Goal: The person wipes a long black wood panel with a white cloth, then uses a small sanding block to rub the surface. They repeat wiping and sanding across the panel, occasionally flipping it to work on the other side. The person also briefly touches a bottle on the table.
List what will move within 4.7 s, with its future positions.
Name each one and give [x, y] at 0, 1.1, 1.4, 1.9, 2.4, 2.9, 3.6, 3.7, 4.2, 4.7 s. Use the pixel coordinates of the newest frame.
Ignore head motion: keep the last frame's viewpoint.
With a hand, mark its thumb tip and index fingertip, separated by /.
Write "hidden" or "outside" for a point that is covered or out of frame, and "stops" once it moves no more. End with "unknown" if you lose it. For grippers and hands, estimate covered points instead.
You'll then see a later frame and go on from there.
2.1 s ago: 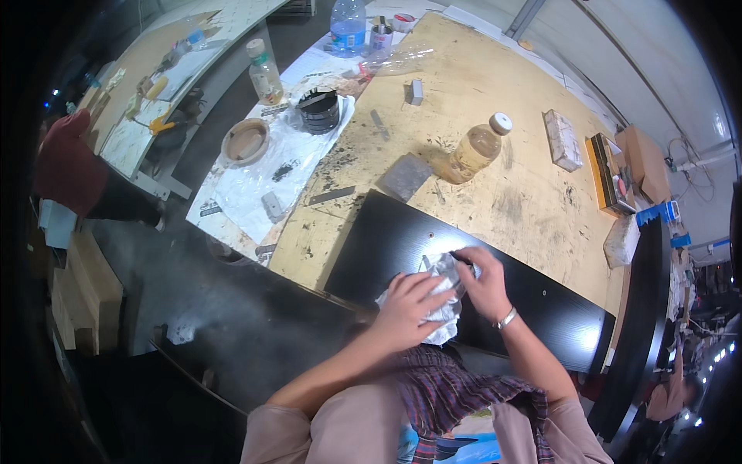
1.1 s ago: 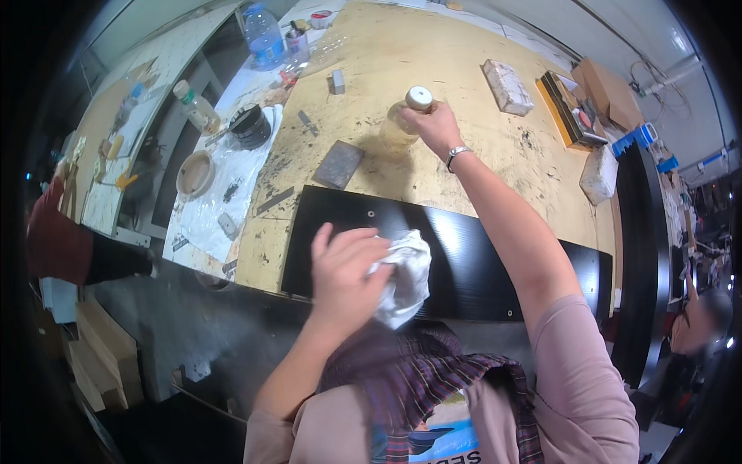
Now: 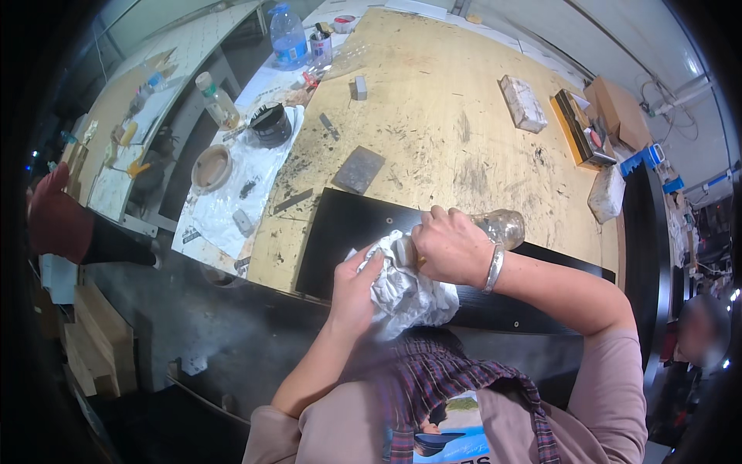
white cloth: [406, 292] [214, 297] [263, 252] [261, 242] [338, 324] [354, 334] [337, 319] [337, 304] [383, 327] [432, 301]
white-capped bottle of amber liquid: [470, 235] [442, 160] stops
left hand: [380, 253]/[392, 241] [247, 281]/[241, 257] [318, 218]/[317, 204] [319, 205]/[314, 203] [329, 306]/[328, 288] [389, 318]/[384, 306] [307, 288]/[299, 291] [335, 294]/[326, 298] [425, 319]/[421, 312] [439, 272]/[432, 242]
right hand: [425, 254]/[432, 245] [444, 143]/[444, 134] [450, 175]/[457, 170] [445, 217]/[452, 223] [445, 214]/[452, 221] [438, 211]/[443, 216] stops

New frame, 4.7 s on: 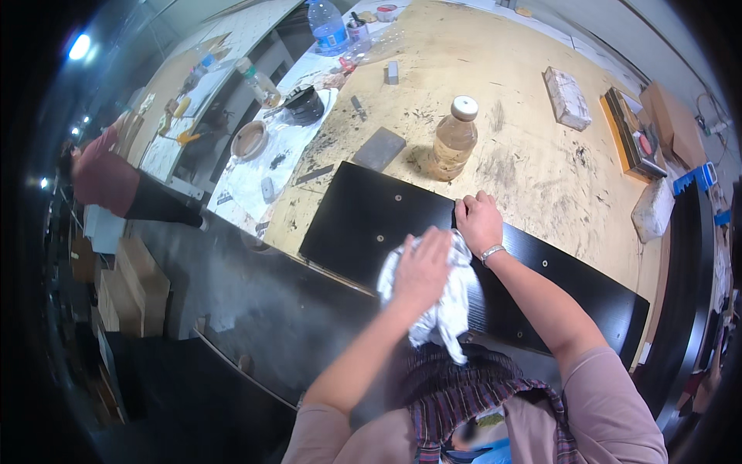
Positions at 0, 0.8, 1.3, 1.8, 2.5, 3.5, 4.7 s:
white cloth: [435, 292] [315, 225] [405, 267] [447, 274] [591, 363] [607, 350] [610, 327]
white-capped bottle of amber liquid: [453, 140] [453, 140] [419, 99] stops
left hand: [448, 263]/[442, 230] [278, 192]/[272, 176] [404, 263]/[396, 216] [447, 254]/[455, 208] [597, 369]/[618, 368] [619, 341]/[626, 346] [624, 314]/[637, 314]
right hand: [458, 202]/[463, 210] [448, 191]/[475, 160] [402, 119]/[429, 96] [526, 236]/[543, 219] [617, 360]/[620, 353] [618, 352]/[619, 348] [621, 352]/[619, 351]

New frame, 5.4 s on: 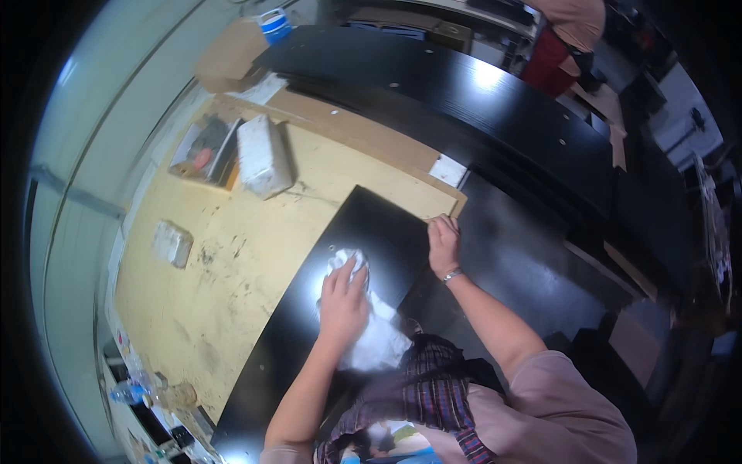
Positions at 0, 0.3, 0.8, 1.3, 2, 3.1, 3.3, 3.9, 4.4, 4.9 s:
white cloth: [362, 313] [308, 393] outside [275, 463] [272, 459] outside outside outside outside outside
small gray sanding block: outside outside outside outside outside [221, 453] outside [209, 435] [190, 416] [212, 435]
left hand: [359, 295]/[365, 271] [289, 385]/[280, 365] outside [275, 461]/[263, 455] [278, 461]/[265, 456] outside outside outside outside outside
right hand: [430, 223]/[428, 226] [438, 217]/[435, 217] [299, 302]/[291, 296] outside/[229, 460] [217, 463]/outside [229, 447]/[223, 446] [251, 463]/[245, 463] [214, 432]/[212, 425] [195, 414]/[198, 412] [218, 435]/[216, 427]

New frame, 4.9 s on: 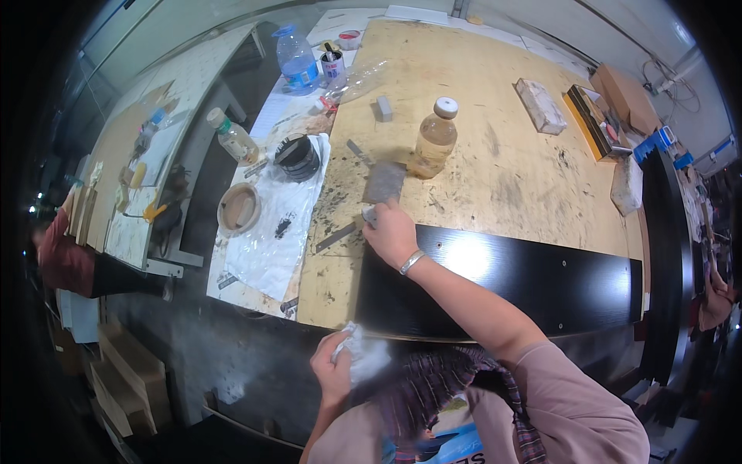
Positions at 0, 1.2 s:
white cloth: [362, 353] [347, 324]
small gray sanding block: [371, 216] [525, 227]
left hand: [344, 350]/[345, 333] [315, 328]/[319, 303]
right hand: [369, 223]/[379, 216] [526, 231]/[531, 233]

